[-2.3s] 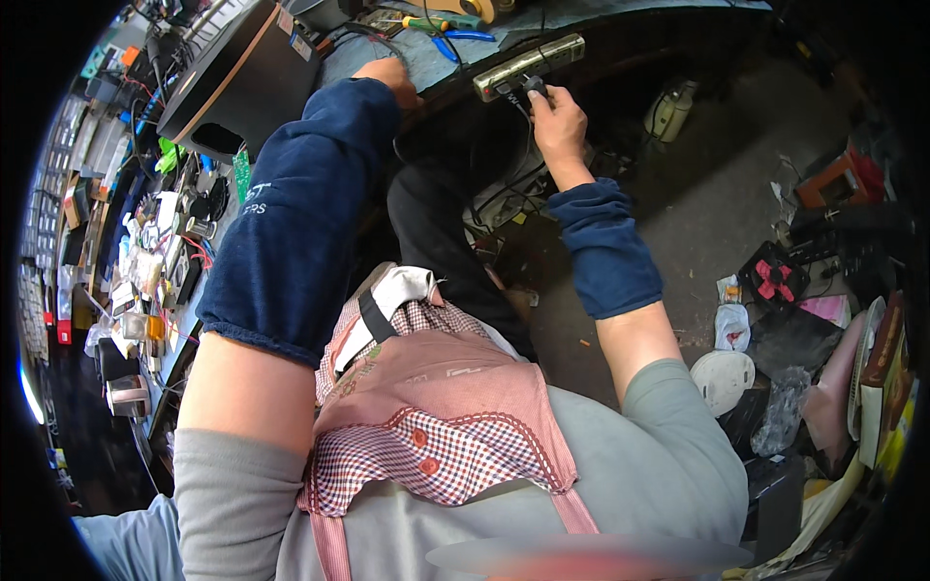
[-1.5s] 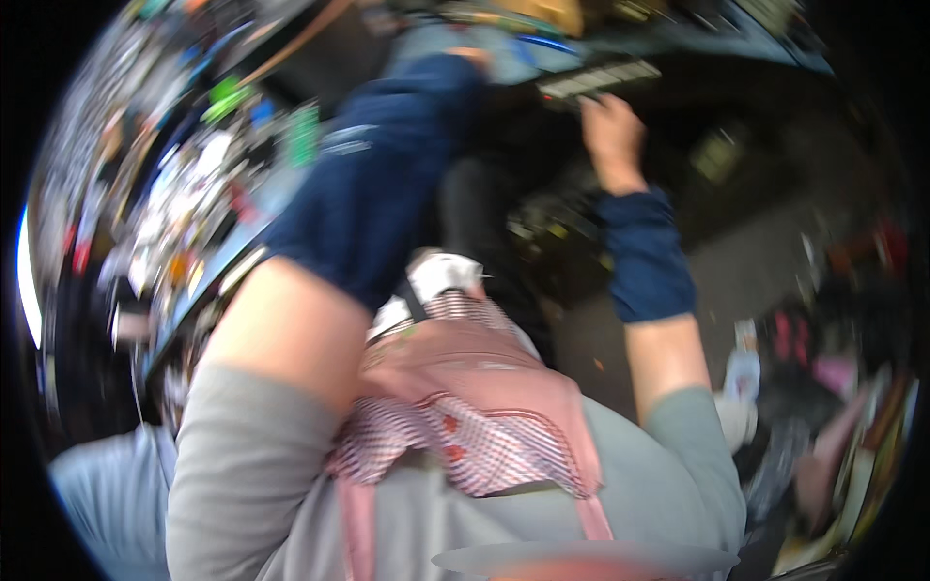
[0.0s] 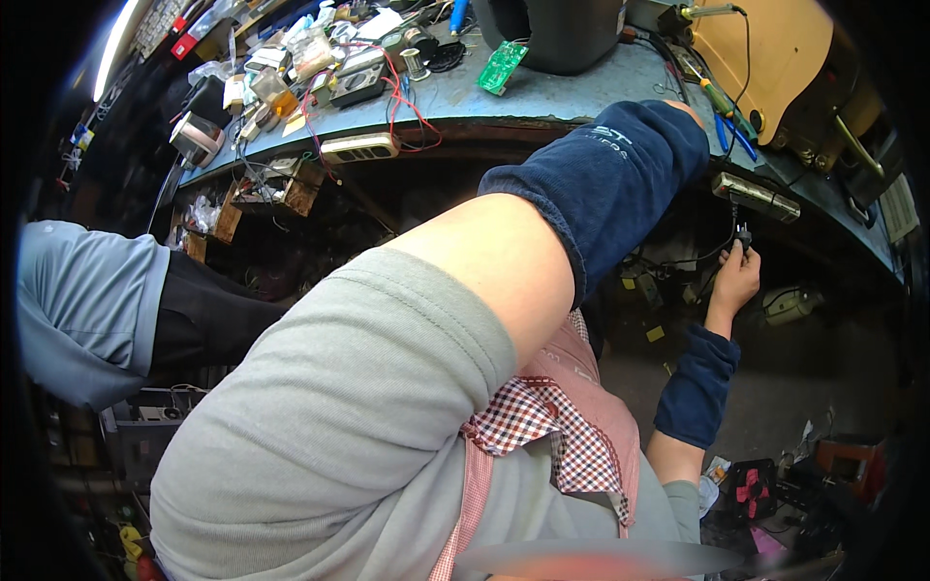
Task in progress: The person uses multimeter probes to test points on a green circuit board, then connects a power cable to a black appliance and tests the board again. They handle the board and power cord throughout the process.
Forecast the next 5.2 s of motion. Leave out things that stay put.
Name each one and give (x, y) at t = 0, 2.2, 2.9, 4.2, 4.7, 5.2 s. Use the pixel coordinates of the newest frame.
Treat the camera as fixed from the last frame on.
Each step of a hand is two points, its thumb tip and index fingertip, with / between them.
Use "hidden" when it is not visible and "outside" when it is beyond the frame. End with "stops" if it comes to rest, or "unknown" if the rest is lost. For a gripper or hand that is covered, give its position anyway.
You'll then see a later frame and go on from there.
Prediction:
black power plug with cord: (743, 238) (765, 254) (773, 266) (546, 229) stops
left hand: (679, 153)/(681, 142) (445, 96)/(444, 88) (453, 97)/(441, 70) (501, 99)/(464, 64) (460, 52)/(472, 74) (454, 55)/(478, 82)
right hand: (737, 240)/(738, 243) (763, 253)/(772, 260) (767, 261)/(774, 269) (542, 235)/(554, 226) stops

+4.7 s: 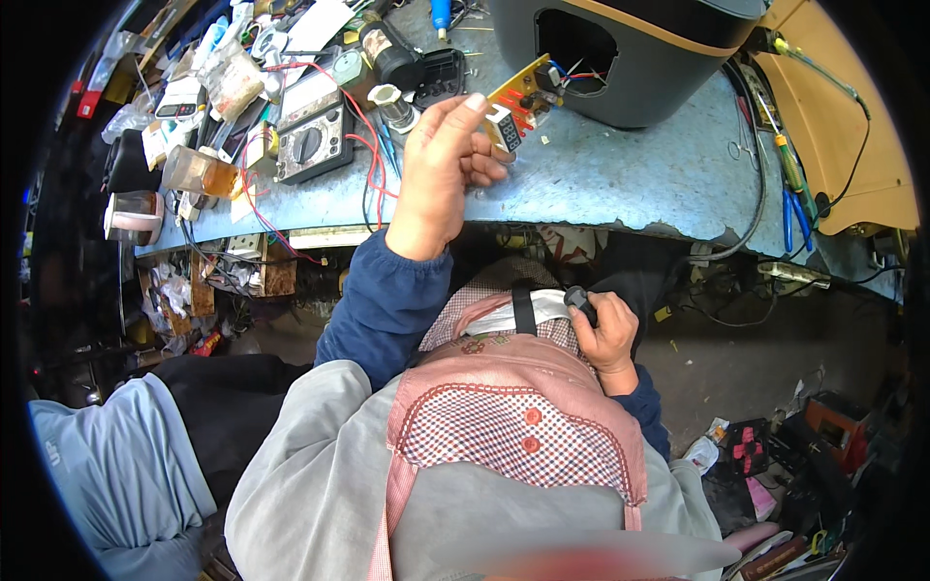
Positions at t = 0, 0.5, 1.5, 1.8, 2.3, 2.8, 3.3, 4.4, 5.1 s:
green and yellow circuit board: (520, 105) (520, 107) (527, 114) (541, 131) (538, 123) (526, 110) (525, 108) (528, 126) (522, 122)
black power plug with cord: (578, 299) (578, 299) (579, 298) (578, 299) (578, 300) (577, 300) (577, 300) (724, 333) (776, 289)
left hand: (475, 101)/(484, 111) (461, 98)/(495, 124) (475, 129)/(479, 120) (529, 182)/(508, 141) (550, 181)/(509, 127) (504, 158)/(496, 136) (500, 157)/(492, 118) (516, 180)/(521, 160) (504, 175)/(511, 157)

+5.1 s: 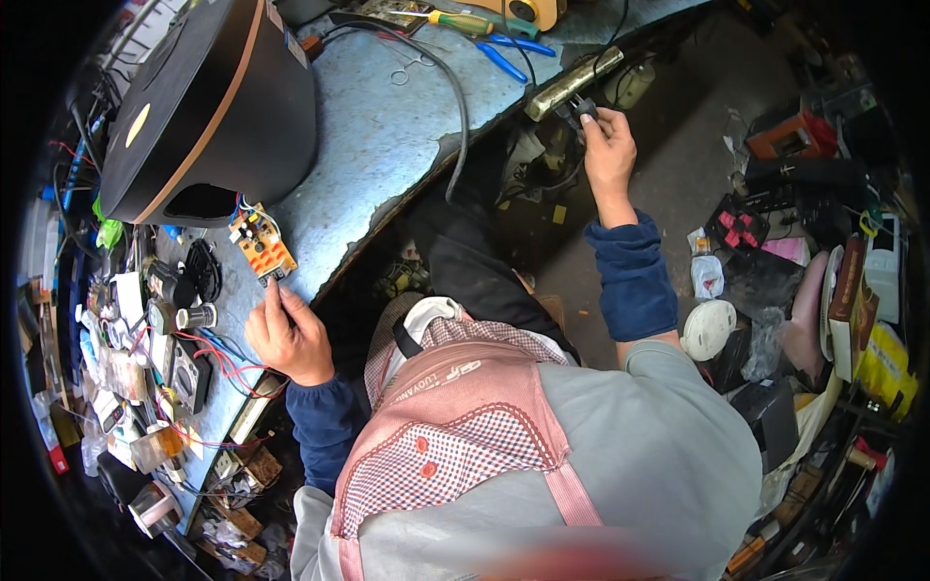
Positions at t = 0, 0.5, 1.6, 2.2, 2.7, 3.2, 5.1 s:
black power plug with cord: (584, 110) (588, 102) (443, 302) stops
left hand: (282, 289)/(271, 276) (295, 285)/(282, 272) stops
right hand: (582, 116)/(589, 112) (583, 104)/(589, 101) (449, 306)/(449, 295) stops

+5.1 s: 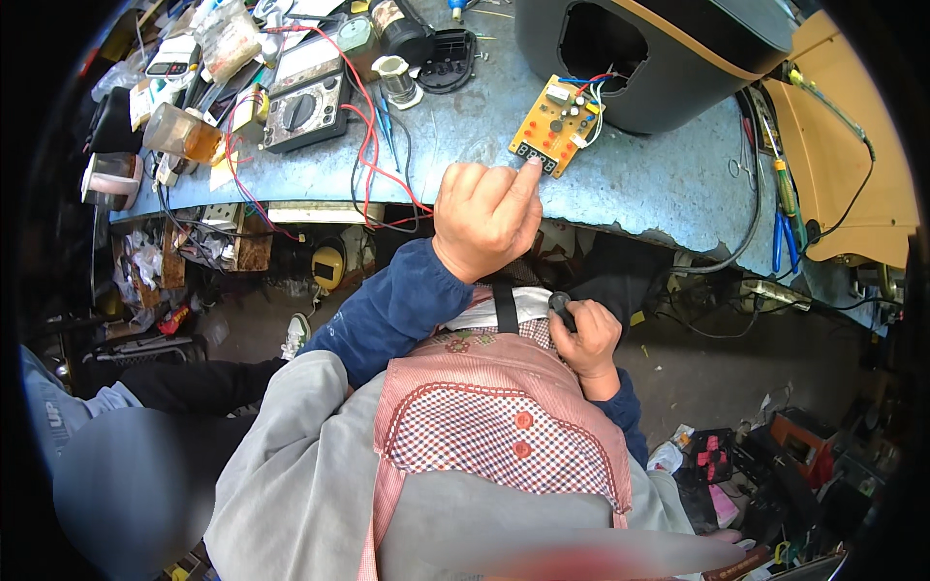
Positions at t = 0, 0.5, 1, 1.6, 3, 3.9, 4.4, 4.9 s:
left hand: (521, 186)/(539, 162) (523, 188)/(540, 162) (522, 187)/(541, 163) (520, 198)/(537, 182) (545, 182)/(507, 100) (554, 187)/(512, 101) stops

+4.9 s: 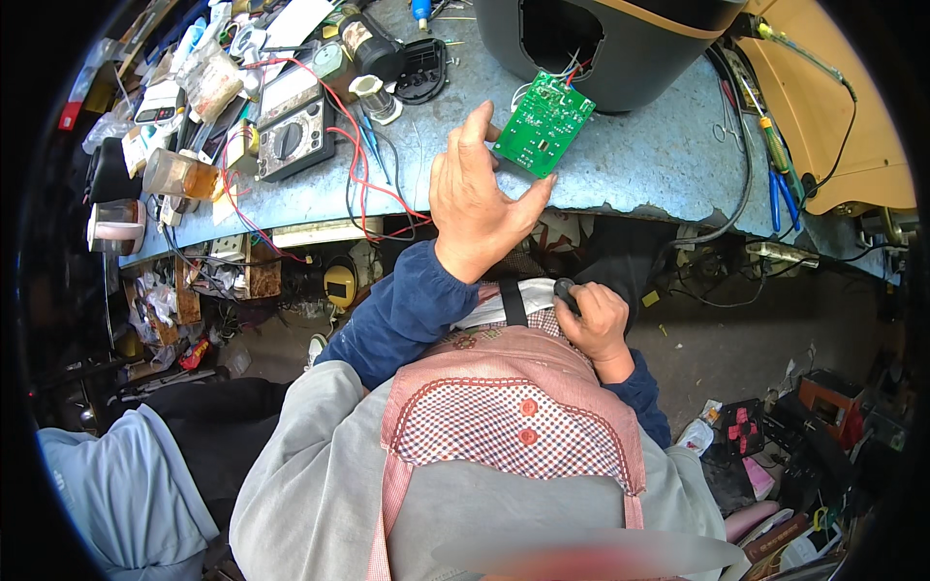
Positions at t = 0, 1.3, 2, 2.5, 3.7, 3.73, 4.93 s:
yellow-handled soldering iron: (785, 42) (785, 42) (785, 42) (785, 42) (785, 42) (785, 42) (813, 134)
left hand: (542, 179)/(488, 103) (543, 179)/(489, 104) (542, 180)/(491, 105) (543, 179)/(492, 104) (537, 178)/(480, 107) (537, 178)/(480, 106) (534, 171)/(500, 122)

